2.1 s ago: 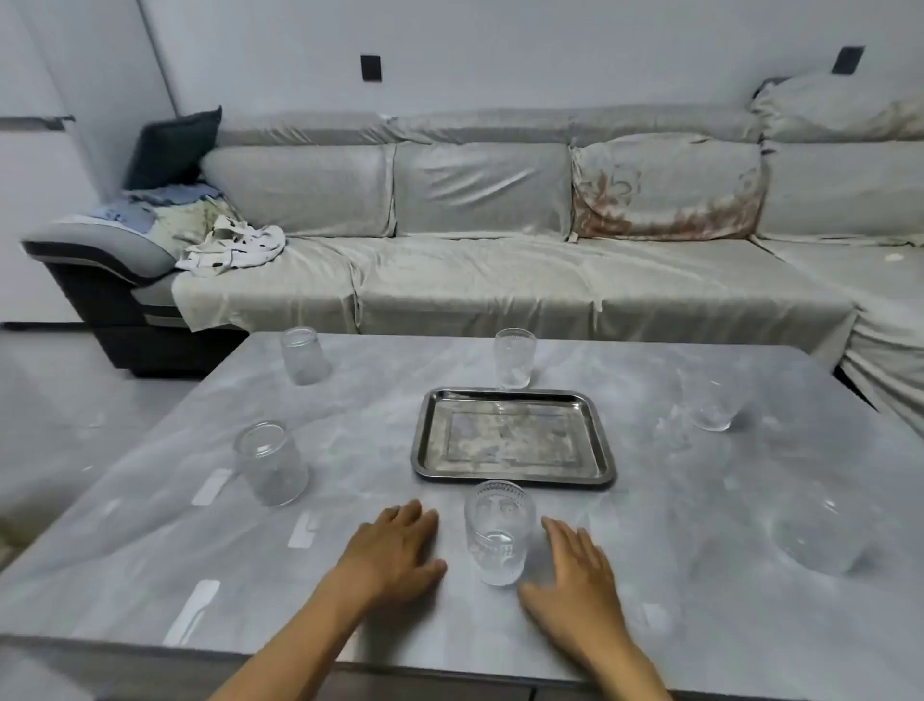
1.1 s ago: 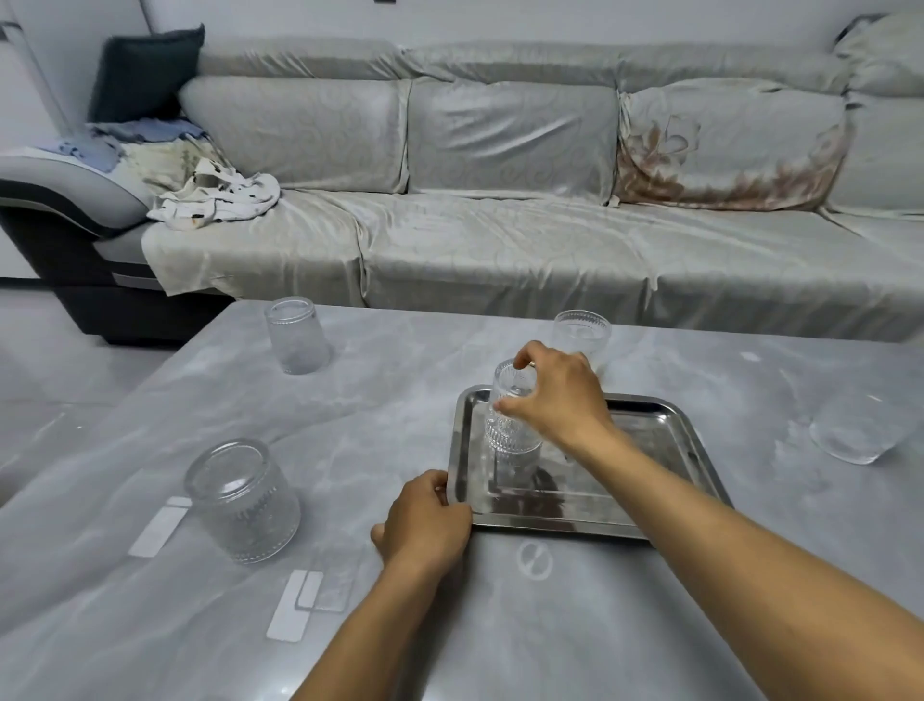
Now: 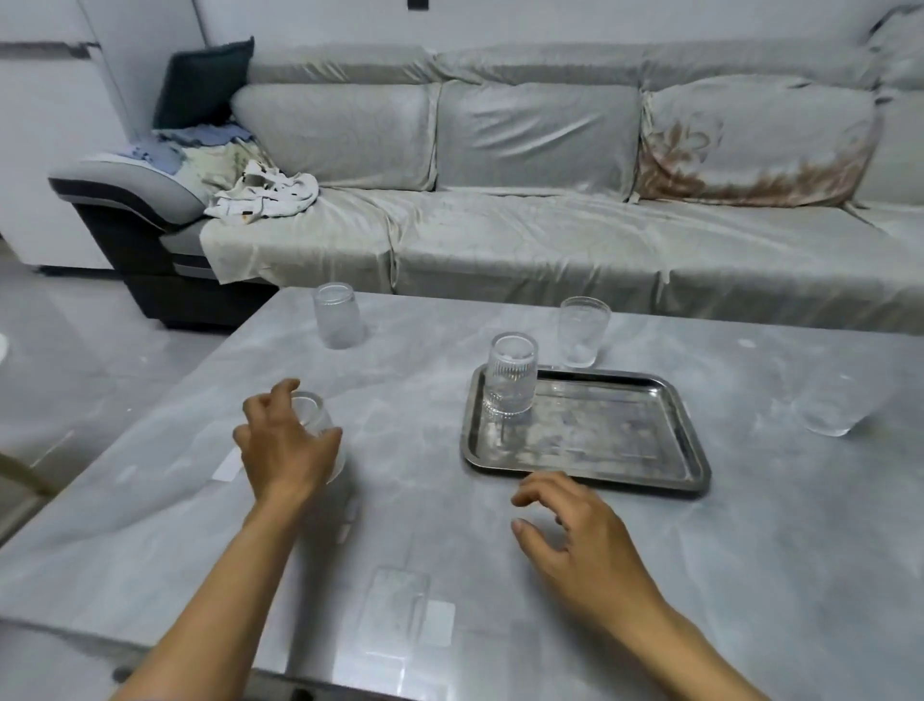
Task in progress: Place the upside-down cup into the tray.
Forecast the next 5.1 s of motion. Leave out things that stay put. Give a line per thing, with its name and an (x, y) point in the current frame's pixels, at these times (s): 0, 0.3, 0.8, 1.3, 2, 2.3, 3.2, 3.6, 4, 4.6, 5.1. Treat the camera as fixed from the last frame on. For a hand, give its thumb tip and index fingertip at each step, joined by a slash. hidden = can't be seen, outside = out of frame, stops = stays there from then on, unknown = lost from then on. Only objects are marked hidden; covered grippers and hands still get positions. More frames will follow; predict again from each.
ribbed clear glass cup: (313, 435) (514, 409) (596, 380) (566, 377) stops
ribbed clear glass cup: outside outside outside outside outside outside (642, 373) (622, 379) (632, 379) stops
left hand: (343, 428)/(304, 381) (553, 428)/(520, 342) (496, 447)/(476, 428) (478, 448)/(476, 424) (628, 497)/(633, 443) (602, 494)/(609, 452) (559, 471)/(556, 474) (546, 467)/(546, 480) (548, 468)/(547, 479) (569, 482)/(557, 483) (588, 471)/(565, 475)
right hand: (514, 516)/(514, 495) (494, 478)/(525, 374) (561, 406)/(612, 359) (545, 407)/(581, 379) outside outside (616, 373)/(651, 327) (598, 397)/(661, 332) (631, 484)/(636, 471) (649, 479)/(648, 465) (844, 411)/(846, 402)

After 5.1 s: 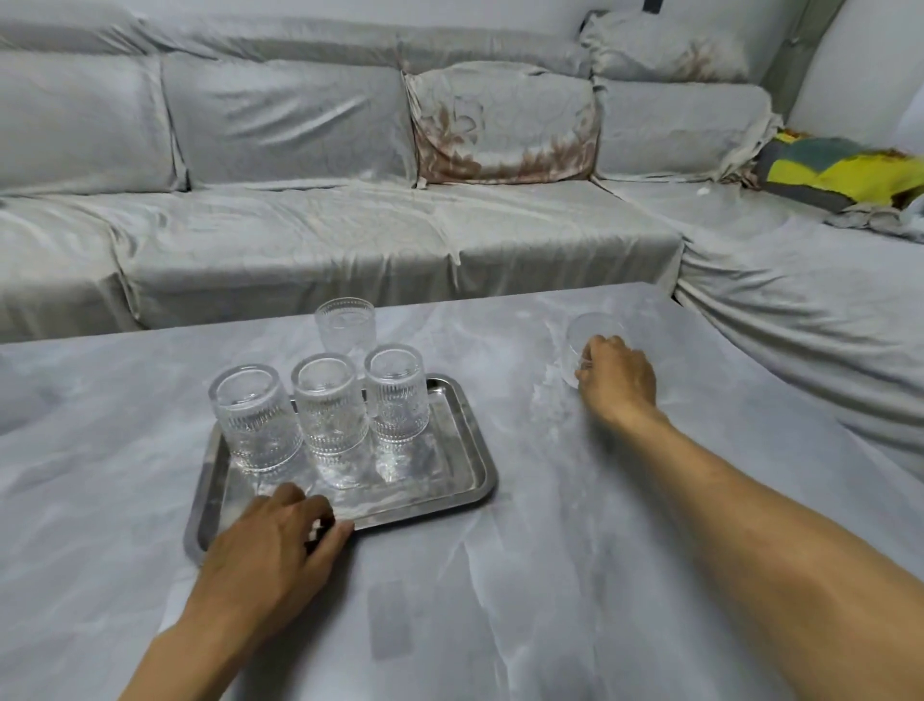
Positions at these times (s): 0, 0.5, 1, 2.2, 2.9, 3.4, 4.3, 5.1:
ribbed clear glass cup: (592, 348) (300, 445) (240, 479) (224, 482) (240, 479) stops
ribbed clear glass cup: (346, 328) (346, 328) (346, 328) (321, 282) (259, 441) (332, 463) stops
left hand: (350, 518)/(331, 527) (280, 447)/(269, 428) (286, 473)/(212, 425) (109, 460)/(105, 433) (315, 465)/(233, 393) (240, 490)/(232, 449) outside outside
right hand: (592, 367)/(592, 358) (317, 485)/(330, 481) (342, 503)/(352, 448) (337, 286)/(339, 295) (295, 492)/(293, 379) (302, 495)/(353, 417) outside/(2, 672) outside/(26, 696)

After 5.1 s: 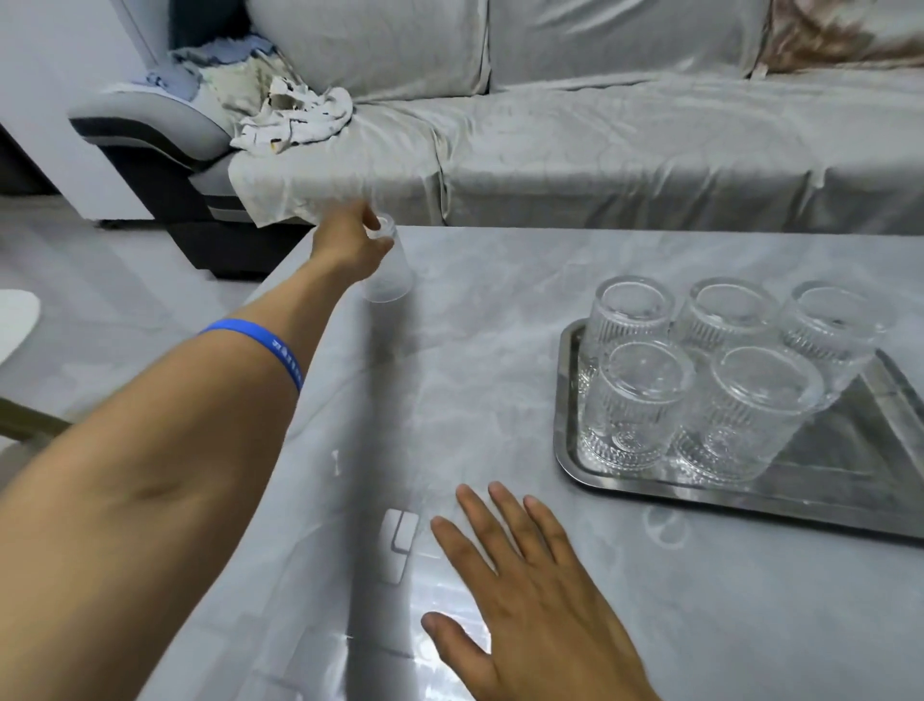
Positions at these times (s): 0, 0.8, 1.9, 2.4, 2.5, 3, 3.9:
ribbed clear glass cup: (625, 318) (625, 318) (625, 318) (634, 312) (634, 312) (649, 311) (654, 314)
ribbed clear glass cup: (827, 340) (827, 340) (827, 340) (831, 321) (828, 320) (866, 321) (860, 323)
ribbed clear glass cup: (381, 260) (808, 359) (884, 436) (866, 426) (868, 424) (876, 428) (883, 431)
left hand: (395, 240)/(372, 232) (829, 447)/(697, 299) (570, 435)/(575, 417) (588, 444)/(597, 320) (594, 445)/(609, 317) (612, 310)/(624, 260) (665, 344)/(666, 300)
right hand: (430, 624)/(441, 529) (755, 504)/(911, 311) (842, 483)/(883, 386) (892, 486)/(836, 341) (891, 487)/(832, 341) outside (885, 362)/(861, 319)

